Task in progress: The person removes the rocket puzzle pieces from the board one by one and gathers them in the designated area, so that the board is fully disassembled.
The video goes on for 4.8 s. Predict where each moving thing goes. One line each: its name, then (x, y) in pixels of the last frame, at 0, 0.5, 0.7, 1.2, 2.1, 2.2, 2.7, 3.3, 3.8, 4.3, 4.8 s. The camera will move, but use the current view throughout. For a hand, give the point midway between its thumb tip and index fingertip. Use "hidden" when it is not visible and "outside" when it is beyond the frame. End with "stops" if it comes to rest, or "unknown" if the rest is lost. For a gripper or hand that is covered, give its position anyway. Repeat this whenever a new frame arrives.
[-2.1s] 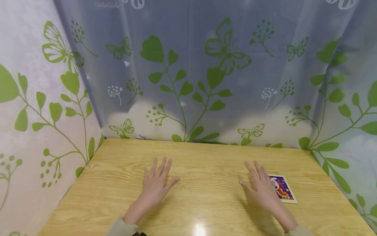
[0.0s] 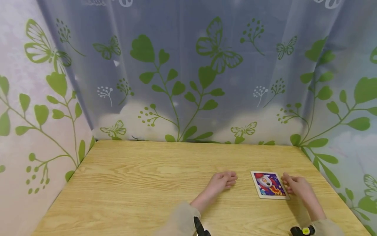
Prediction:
wooden rocket puzzle board: (270, 186) (270, 185) (268, 186) (264, 185) (256, 186) (255, 186) (252, 185) (248, 186) (244, 187) (240, 187) (235, 188)
red corner puzzle piece: (259, 176) (259, 176) (257, 176) (253, 176) (246, 176) (245, 176) (242, 176) (238, 177) (234, 177) (230, 178) (226, 178)
purple and white puzzle piece: (266, 176) (266, 177) (264, 176) (260, 177) (253, 177) (252, 177) (249, 176) (245, 177) (241, 177) (237, 178) (233, 178)
dark purple corner puzzle piece: (273, 177) (273, 177) (271, 177) (268, 177) (260, 178) (259, 178) (256, 177) (253, 178) (249, 179) (245, 179) (241, 179)
left hand: (231, 171) (238, 176) (240, 176) (240, 175) (235, 174) (234, 174) (231, 173) (227, 174) (224, 175) (220, 176) (215, 176)
right hand: (280, 172) (278, 173) (276, 173) (273, 174) (265, 175) (264, 175) (261, 175) (258, 176) (254, 176) (250, 177) (246, 178)

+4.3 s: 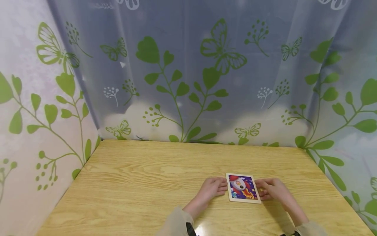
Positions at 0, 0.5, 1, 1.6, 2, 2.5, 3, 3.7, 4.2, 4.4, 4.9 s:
wooden rocket puzzle board: (243, 188) (238, 188) (234, 188) (226, 188) (220, 188) (213, 188) (207, 188) (203, 189) stops
red corner puzzle piece: (233, 178) (229, 178) (224, 178) (217, 178) (211, 179) (205, 178) (199, 179) (195, 180) stops
purple and white puzzle piece: (241, 179) (237, 179) (232, 179) (224, 179) (218, 179) (213, 179) (206, 179) (203, 180) stops
dark purple corner puzzle piece: (249, 180) (244, 180) (239, 180) (232, 180) (226, 180) (220, 180) (214, 180) (210, 180) stops
left hand: (223, 176) (218, 176) (214, 176) (205, 176) (200, 176) (193, 176) (187, 176) (184, 177) (183, 176) (181, 174) (179, 170)
right hand: (254, 178) (250, 179) (245, 179) (237, 179) (231, 178) (225, 179) (220, 179) (216, 180) (216, 178) (214, 176) (206, 185)

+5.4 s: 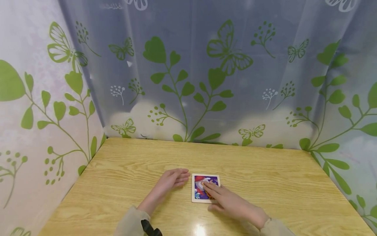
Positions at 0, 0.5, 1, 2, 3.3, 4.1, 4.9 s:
red corner puzzle piece: (199, 179) (199, 179) (199, 179) (198, 178) (200, 178) (192, 175) (175, 175)
left hand: (185, 168) (191, 166) (196, 168) (197, 167) (199, 170) (190, 170) (174, 169)

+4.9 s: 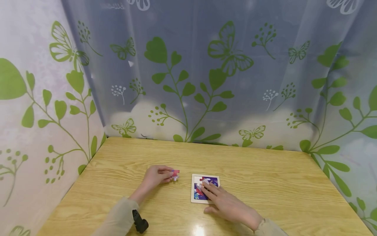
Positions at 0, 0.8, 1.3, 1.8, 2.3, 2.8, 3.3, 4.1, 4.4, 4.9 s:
red corner puzzle piece: (175, 175) (155, 173) (143, 172) stops
left hand: (174, 169) (156, 168) (144, 167) (143, 168) (144, 164) (160, 159) (179, 161) (199, 171) (201, 172) (202, 172)

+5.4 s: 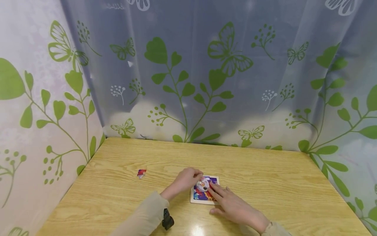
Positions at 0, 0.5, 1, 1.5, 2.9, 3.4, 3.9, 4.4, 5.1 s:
purple and white puzzle piece: (206, 180) (205, 179) (206, 179) (205, 179) (185, 171) (165, 169) (157, 172) stops
left hand: (202, 172) (202, 173) (203, 174) (202, 174) (182, 166) (164, 164) (156, 166) (157, 169) (159, 159)

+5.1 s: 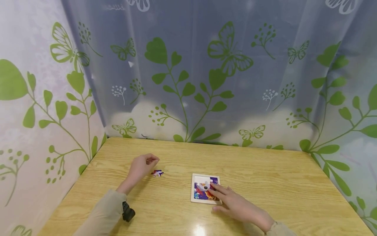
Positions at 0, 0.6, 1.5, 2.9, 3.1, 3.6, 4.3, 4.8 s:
dark purple corner puzzle piece: (214, 180) (214, 180) (214, 180) (214, 179) (214, 179) (214, 178) (202, 174) (184, 171)
left hand: (160, 158) (176, 157) (204, 170) (211, 173) (211, 173) (211, 172) (200, 166) (182, 164)

